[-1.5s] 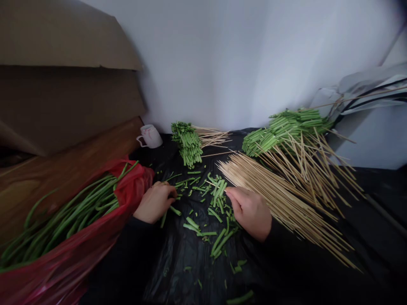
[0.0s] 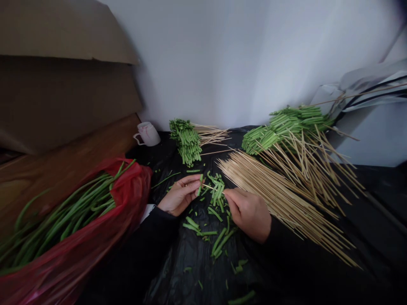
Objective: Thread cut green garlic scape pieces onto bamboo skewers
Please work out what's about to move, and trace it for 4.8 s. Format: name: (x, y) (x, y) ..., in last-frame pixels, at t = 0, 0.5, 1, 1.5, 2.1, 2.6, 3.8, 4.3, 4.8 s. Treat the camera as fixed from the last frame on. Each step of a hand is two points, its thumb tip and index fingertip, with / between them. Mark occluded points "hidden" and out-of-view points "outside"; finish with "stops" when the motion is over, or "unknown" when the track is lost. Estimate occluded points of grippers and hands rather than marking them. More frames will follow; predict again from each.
cut green garlic scape piece: (200, 186) (201, 186) (204, 183) (210, 192) (213, 184) (213, 185) (211, 190) stops
cut green garlic scape piece: hidden hidden hidden hidden (177, 195) (178, 195) (199, 186) stops
left hand: (202, 184)/(201, 177) (205, 186)/(203, 181) (205, 186)/(203, 184) (211, 193)/(209, 192) (176, 187)/(180, 186) (178, 195)/(179, 194) (202, 184)/(201, 182) stops

